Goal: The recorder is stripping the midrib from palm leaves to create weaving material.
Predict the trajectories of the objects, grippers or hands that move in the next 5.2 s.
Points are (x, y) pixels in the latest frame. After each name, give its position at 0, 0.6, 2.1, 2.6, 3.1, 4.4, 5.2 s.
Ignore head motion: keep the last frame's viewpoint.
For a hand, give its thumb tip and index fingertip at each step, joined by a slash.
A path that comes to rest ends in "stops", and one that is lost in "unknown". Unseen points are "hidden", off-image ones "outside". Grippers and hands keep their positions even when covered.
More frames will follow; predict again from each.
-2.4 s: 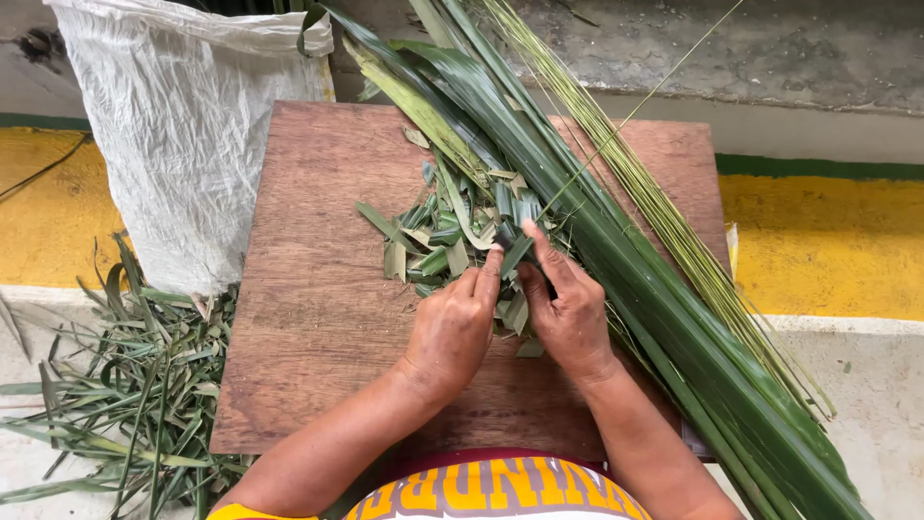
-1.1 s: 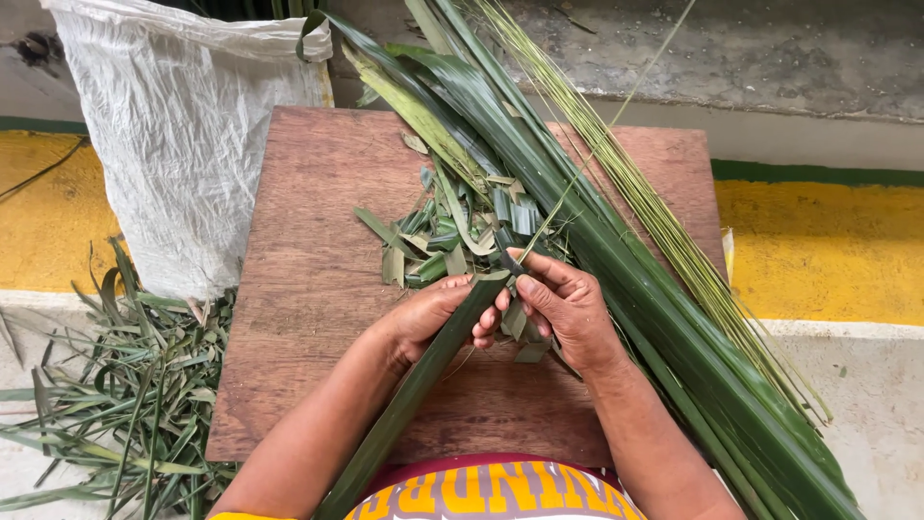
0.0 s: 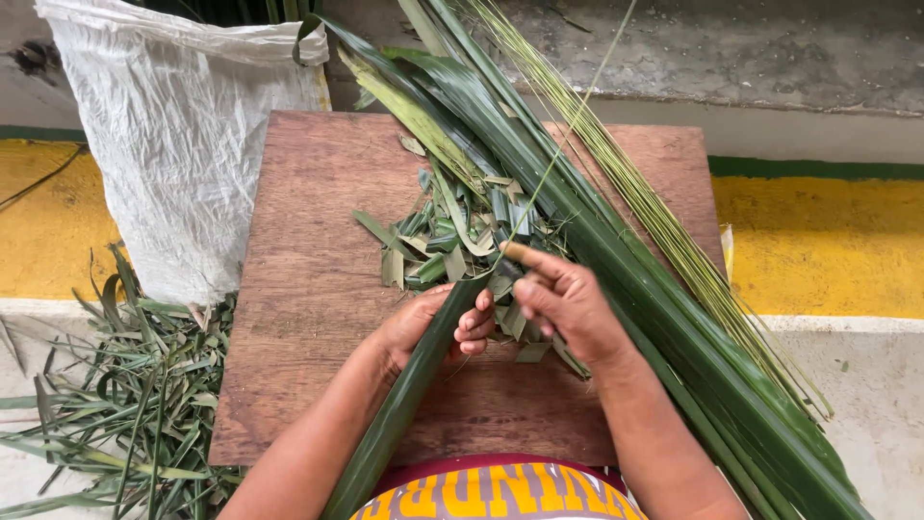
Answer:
green palm leaf with exposed midrib: (448, 318) (469, 337) (475, 335) (473, 361) (464, 353) (477, 349) (448, 402)
small black knife blade: (505, 254) (539, 245) (499, 279) (551, 246) (638, 206) (514, 274) (568, 228)
left hand: (473, 292)/(481, 304) (491, 308)/(499, 332) (494, 309)/(499, 304) (508, 331)/(502, 334) (496, 324)/(488, 325) (493, 313)/(500, 314) (472, 375)/(471, 376)
right hand: (519, 287)/(510, 250) (550, 259)/(540, 242) (513, 295)/(497, 271) (559, 258)/(543, 247) (630, 223)/(628, 201) (525, 288)/(510, 278) (576, 247)/(563, 235)

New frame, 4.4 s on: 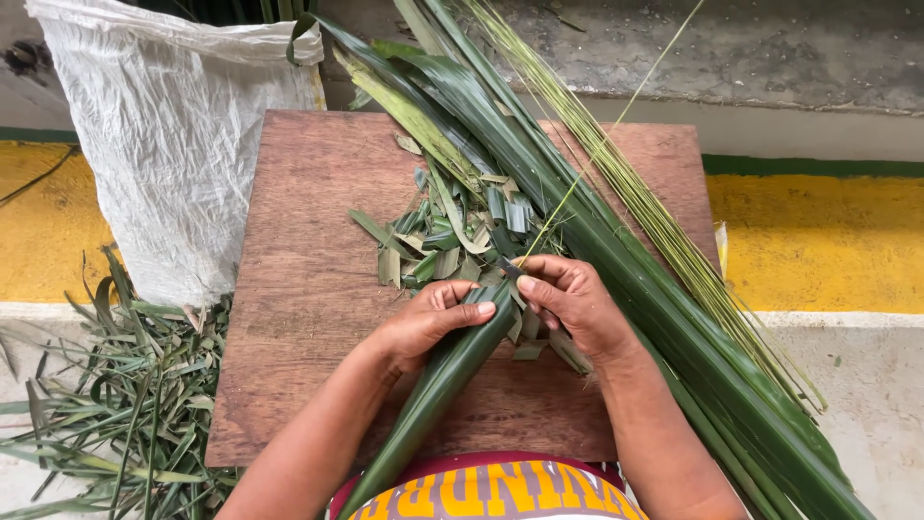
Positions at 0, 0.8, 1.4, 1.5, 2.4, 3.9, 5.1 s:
green palm leaf with exposed midrib: (474, 344) (445, 396) (408, 427) (411, 420) (401, 388) (410, 392) (408, 410)
small black knife blade: (510, 269) (564, 223) (594, 236) (594, 232) (594, 202) (595, 252) (660, 265)
left hand: (490, 308)/(496, 309) (469, 369)/(468, 371) (429, 400)/(427, 404) (434, 392)/(429, 399) (411, 395)/(400, 406) (419, 398)/(393, 407) (407, 423)/(388, 420)
right hand: (521, 283)/(506, 273) (571, 242)/(559, 230) (596, 224)/(583, 210) (566, 243)/(552, 222) (596, 220)/(590, 205) (569, 235)/(575, 217) (628, 240)/(615, 214)

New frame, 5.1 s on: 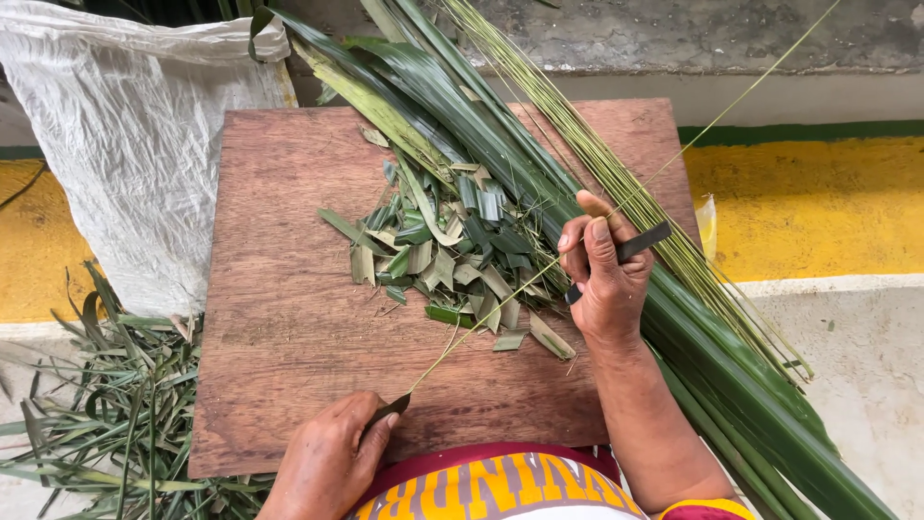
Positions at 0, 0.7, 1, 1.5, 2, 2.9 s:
green palm leaf with exposed midrib: (390, 410) (372, 378) (412, 325) (439, 302) (426, 304) (428, 313)
small black knife blade: (630, 250) (559, 270) (538, 281) (505, 298) (497, 277) (480, 268)
left hand: (389, 423)/(370, 421) (382, 385)/(373, 377) (433, 287)/(428, 285) (454, 280)/(459, 262) (441, 274)/(450, 258) (450, 285)/(460, 266)
right hand: (597, 227)/(583, 201) (579, 220)/(543, 191) (465, 327)/(454, 295) (510, 265)/(485, 250) (507, 270)/(476, 241) (489, 288)/(471, 268)

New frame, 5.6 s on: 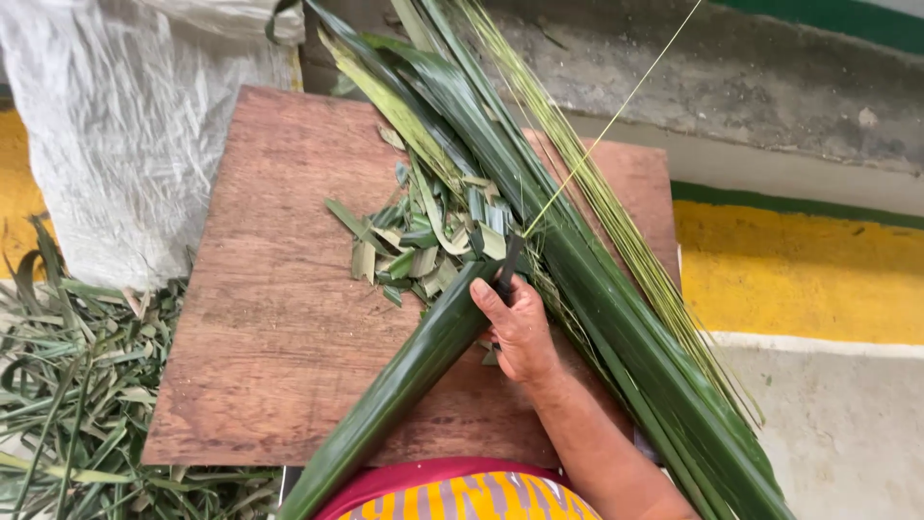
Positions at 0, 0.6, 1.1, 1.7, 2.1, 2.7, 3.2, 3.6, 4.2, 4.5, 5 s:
green palm leaf with exposed midrib: (450, 321) (473, 335) (475, 314) (453, 292) (460, 289) (468, 296) (462, 298) (494, 261) (503, 262) (498, 255) (506, 290)
small black knife blade: (510, 264) (550, 285) (540, 275) (511, 327) (500, 321) (519, 308) (540, 245) (496, 300) (509, 290) (521, 283) (552, 273)
left hand: outside (463, 284)/(484, 308) (471, 321)/(493, 309) (469, 303)/(473, 268) (474, 302)/(476, 276) (479, 318)/(486, 292) (468, 312)/(476, 285) (442, 324)/(473, 266) (445, 344)/(478, 275) (446, 350)/(486, 281) (452, 347)/(495, 284)
right hand: (478, 286)/(475, 280) (524, 297)/(517, 295) (515, 288)/(516, 294) (503, 306)/(486, 283) (503, 310)/(483, 289) (498, 311)/(514, 257) (542, 275)/(546, 244) (502, 303)/(486, 268) (510, 299)/(509, 262) (515, 290)/(535, 243) (559, 268)/(562, 234)

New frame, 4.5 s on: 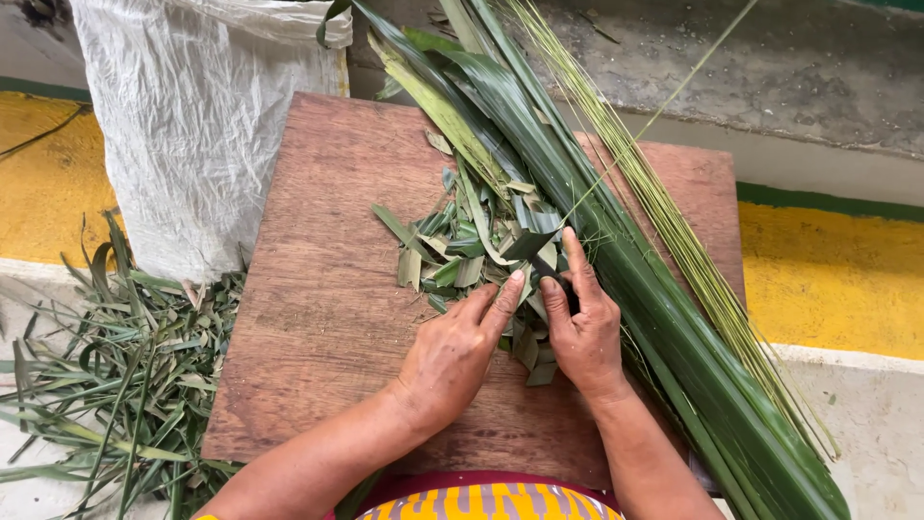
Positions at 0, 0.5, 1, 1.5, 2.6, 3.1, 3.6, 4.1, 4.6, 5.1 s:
green palm leaf with exposed midrib: (525, 247) (534, 283) (506, 267) (508, 275) (510, 258) (496, 288) (481, 327) (491, 337) (491, 338) (492, 350)
small black knife blade: (550, 276) (583, 266) (510, 310) (524, 299) (530, 283) (598, 249) (530, 270) (548, 265) (556, 277) (618, 252)
left hand: (470, 343)/(512, 273) (476, 340)/(522, 277) (470, 326)/(490, 269) (465, 336)/(486, 269) (479, 334)/(498, 278) (497, 307)/(508, 270) (500, 287)/(513, 274) (511, 302)/(525, 293) (510, 309)/(524, 300) (517, 322)/(527, 309)
right hand: (543, 284)/(566, 234) (591, 261)/(595, 226) (518, 317)/(498, 294) (522, 300)/(512, 298) (526, 293)/(541, 242) (602, 260)/(606, 223) (537, 294)/(533, 252) (556, 289)/(545, 256) (573, 289)/(564, 249) (615, 264)/(607, 234)

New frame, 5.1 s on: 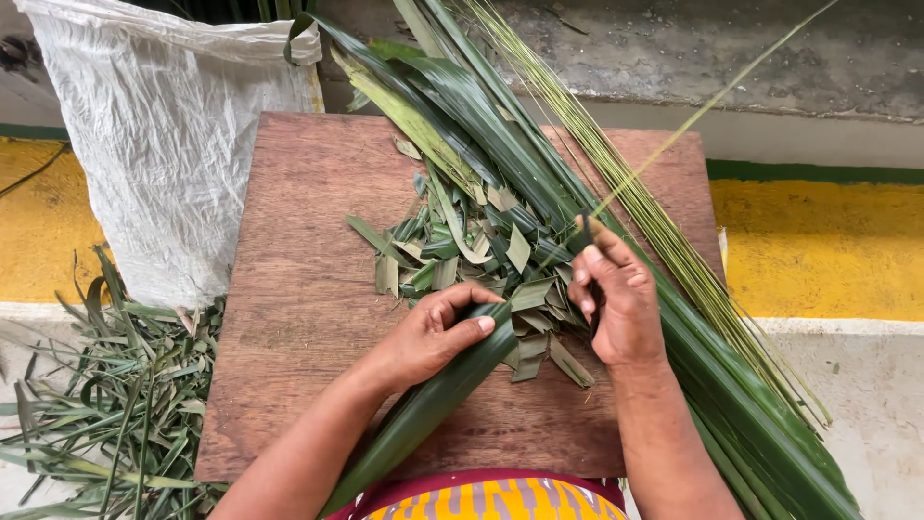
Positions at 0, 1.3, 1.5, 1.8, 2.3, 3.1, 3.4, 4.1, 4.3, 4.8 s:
green palm leaf with exposed midrib: (471, 354) (485, 338) (484, 329) (480, 346) (487, 337) (478, 340) (471, 325) (474, 284) (477, 285) (483, 304)
small black knife blade: (588, 246) (569, 266) (596, 268) (501, 290) (600, 255) (583, 290) (570, 303) (539, 333) (538, 328) (520, 299)
left hand: (493, 324)/(504, 310) (503, 342)/(508, 317) (500, 331)/(509, 315) (491, 314)/(500, 302) (503, 337)/(511, 324) (490, 310)/(505, 299) (479, 294)/(489, 264) (479, 299)/(474, 271) (484, 305)/(482, 275) (489, 323)/(495, 291)
right hand: (585, 258)/(576, 229) (560, 275)/(548, 256) (597, 251)/(584, 227) (518, 308)/(502, 278) (597, 251)/(584, 228) (588, 250)/(566, 231) (502, 320)/(501, 314) (530, 299)/(502, 272) (528, 296)/(509, 275) (523, 306)/(509, 263)

